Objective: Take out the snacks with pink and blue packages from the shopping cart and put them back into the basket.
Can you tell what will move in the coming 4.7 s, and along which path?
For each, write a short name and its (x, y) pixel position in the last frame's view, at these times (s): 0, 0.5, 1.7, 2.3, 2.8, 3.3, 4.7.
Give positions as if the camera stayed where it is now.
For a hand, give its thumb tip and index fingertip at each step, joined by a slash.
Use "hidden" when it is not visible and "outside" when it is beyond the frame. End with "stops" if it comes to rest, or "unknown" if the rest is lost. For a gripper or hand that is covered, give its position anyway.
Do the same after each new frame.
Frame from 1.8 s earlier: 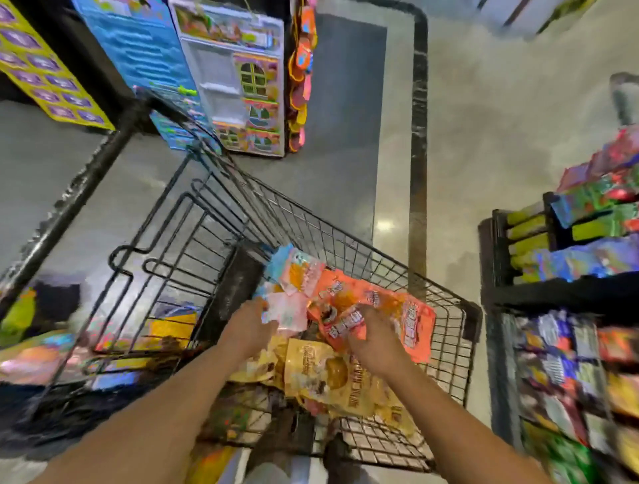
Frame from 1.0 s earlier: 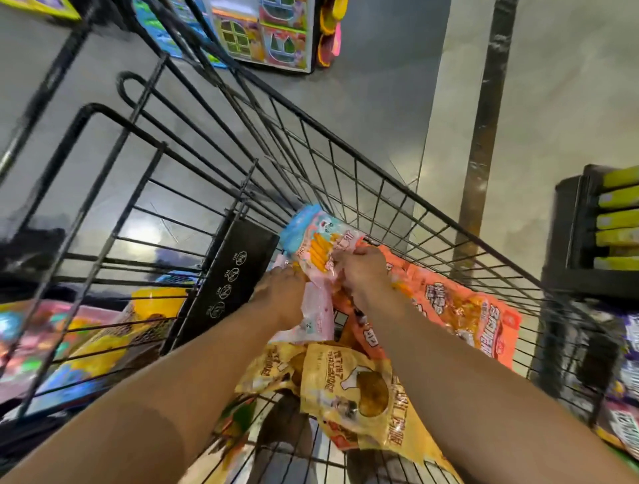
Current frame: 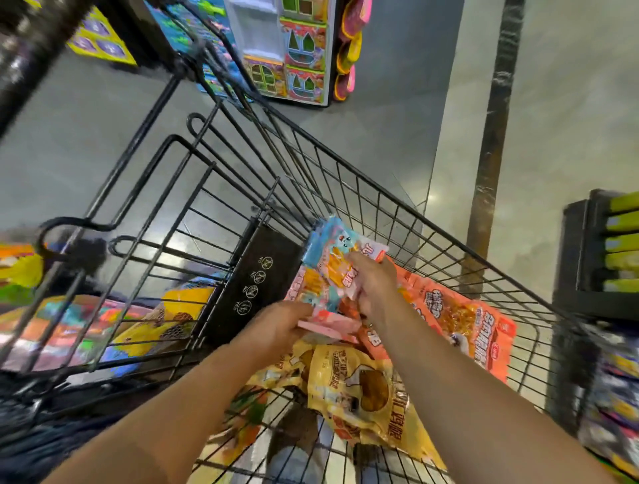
pink and pale blue snack packets: (329, 322) (352, 352) hidden hidden hidden outside hidden
blue and pink cartoon snack packets: (341, 256) (430, 312) hidden hidden hidden hidden hidden
left hand: (310, 329)/(313, 326) (315, 372)/(351, 337) unknown
right hand: (342, 256)/(365, 257) (424, 320)/(422, 310) unknown

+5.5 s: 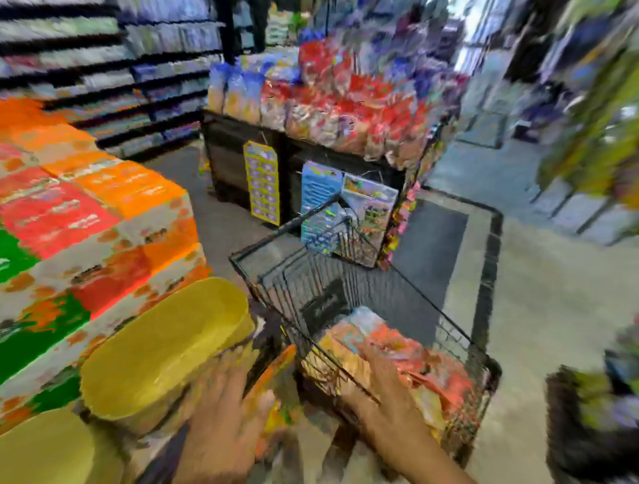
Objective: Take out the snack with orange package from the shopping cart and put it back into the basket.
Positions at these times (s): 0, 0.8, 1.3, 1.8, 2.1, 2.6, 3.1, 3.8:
orange snack packet: (394, 349) (394, 349) (398, 348) (403, 347) (404, 344) (400, 329) (362, 305) (352, 293)
orange snack packet: (444, 379) (444, 379) (444, 379) (444, 379) (444, 379) (439, 376) (421, 370) (431, 373)
left hand: (270, 388)/(254, 348) (383, 327)/(373, 324) (386, 346)/(382, 350) (401, 359)/(400, 355) (416, 355)/(413, 355) (408, 338)/(404, 340) (365, 318)/(365, 312) (348, 311)/(345, 297)
right hand: (345, 385)/(359, 342) (430, 341)/(440, 340) (436, 379)/(441, 382) (432, 382)/(434, 383) (433, 379)/(436, 381) (425, 376)/(422, 377) (412, 370)/(410, 370) (415, 363)/(418, 363)

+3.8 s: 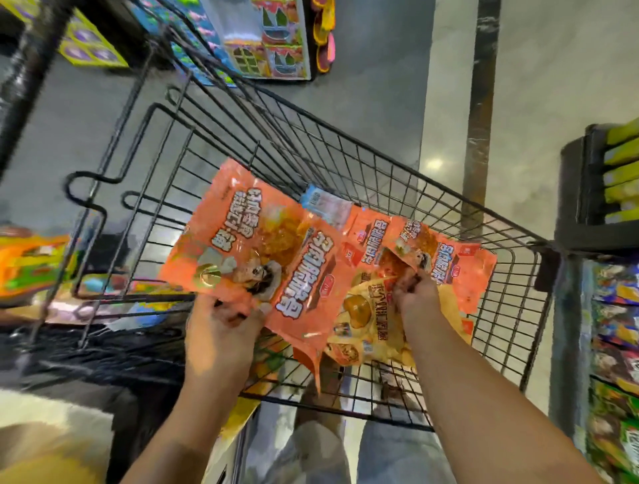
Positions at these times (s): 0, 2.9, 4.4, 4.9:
orange snack packet: (262, 254) hidden outside outside
orange snack packet: (435, 259) outside outside outside
right hand: (413, 271)/(417, 272) outside outside outside

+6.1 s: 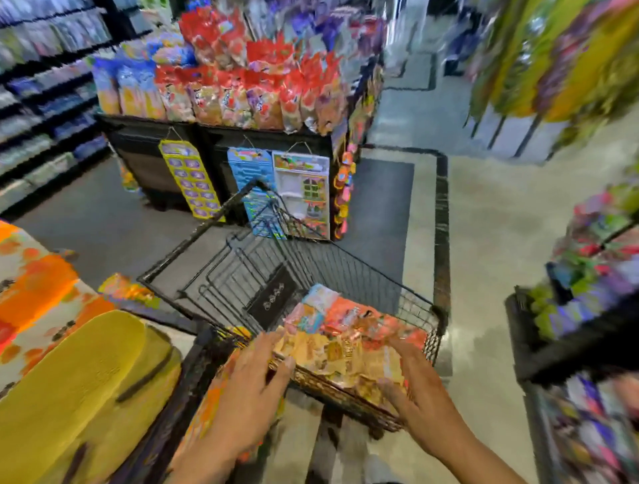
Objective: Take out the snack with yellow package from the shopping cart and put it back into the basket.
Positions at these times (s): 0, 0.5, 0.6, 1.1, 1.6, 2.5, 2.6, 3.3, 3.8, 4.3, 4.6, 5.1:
yellow chicken leg snack packet: (315, 351) (315, 351) (315, 351) (315, 351) (339, 354) (304, 302) (299, 297) (158, 239) outside outside outside outside
yellow chicken leg snack packet: (377, 364) (377, 364) (377, 364) (377, 364) (378, 368) (363, 334) (368, 324) (300, 193) (56, 307) outside (40, 433) (87, 411)
left hand: (291, 359)/(288, 333) (336, 322)/(327, 321) (332, 323)/(323, 322) (329, 342)/(326, 330) (330, 351)/(332, 342) (298, 306)/(289, 297) (292, 297)/(283, 291) (117, 234)/(95, 233) outside outside outside outside
right hand: (381, 377)/(386, 339) (402, 349)/(416, 330) (394, 354)/(408, 338) (378, 353)/(379, 352) (368, 369)/(370, 357) (377, 340)/(379, 331) (383, 326)/(383, 314) (322, 200)/(319, 183) (110, 295)/(100, 281) (10, 385)/outside (52, 408)/(49, 389) (81, 410)/(66, 407)

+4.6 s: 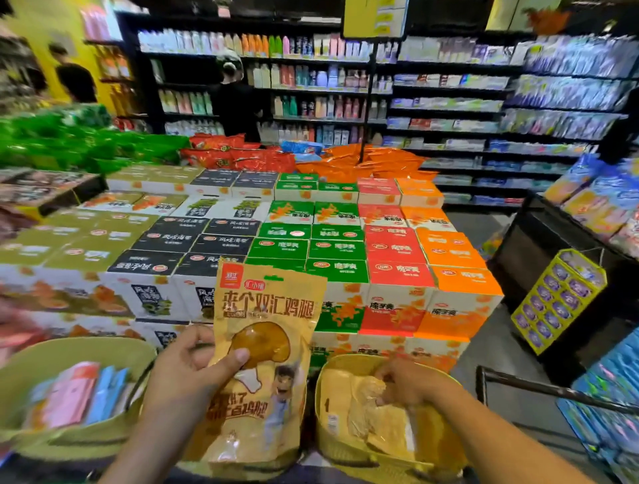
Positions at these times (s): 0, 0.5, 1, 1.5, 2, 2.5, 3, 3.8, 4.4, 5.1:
yellow chicken leg snack packet: (257, 364) (346, 361) (397, 408) (385, 427) (407, 426) stops
yellow chicken leg snack packet: (369, 414) (383, 431) hidden hidden hidden hidden hidden hidden hidden hidden
left hand: (248, 355)/(228, 342) (330, 358)/(312, 346) (394, 390)/(398, 371) (372, 402)/(371, 408) (429, 389)/(427, 377) outside outside outside outside outside
right hand: (379, 399)/(392, 389) (381, 418)/(373, 397) outside/(447, 467) outside/(454, 433) outside/(520, 460) outside outside outside outside outside

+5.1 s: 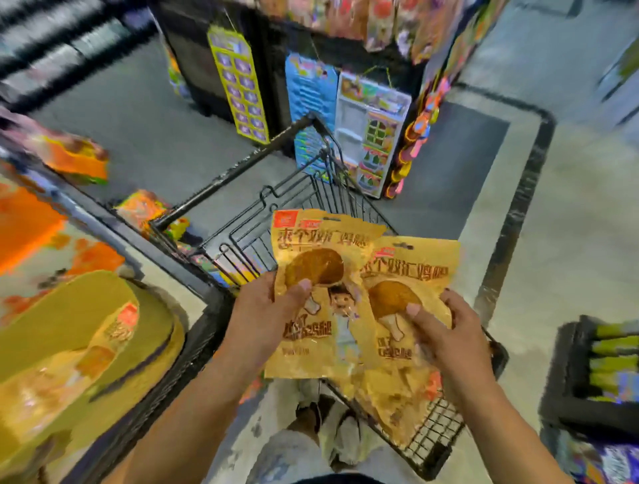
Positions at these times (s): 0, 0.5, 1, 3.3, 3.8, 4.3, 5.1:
yellow chicken leg snack packet: (318, 294) (169, 359) outside (85, 359) (143, 310) hidden hidden
yellow chicken leg snack packet: (404, 309) (378, 276) outside hidden hidden hidden hidden
left hand: (305, 277)/(307, 287) (142, 346)/(160, 325) outside (53, 357)/(65, 322) (342, 304)/(338, 288) (343, 339)/(347, 336) (328, 328)/(334, 332)
right hand: (408, 305)/(418, 291) (402, 285)/(401, 249) (44, 293)/(28, 254) (150, 382)/(132, 348) (381, 361)/(396, 331) (402, 394)/(406, 387) (348, 356)/(352, 359)

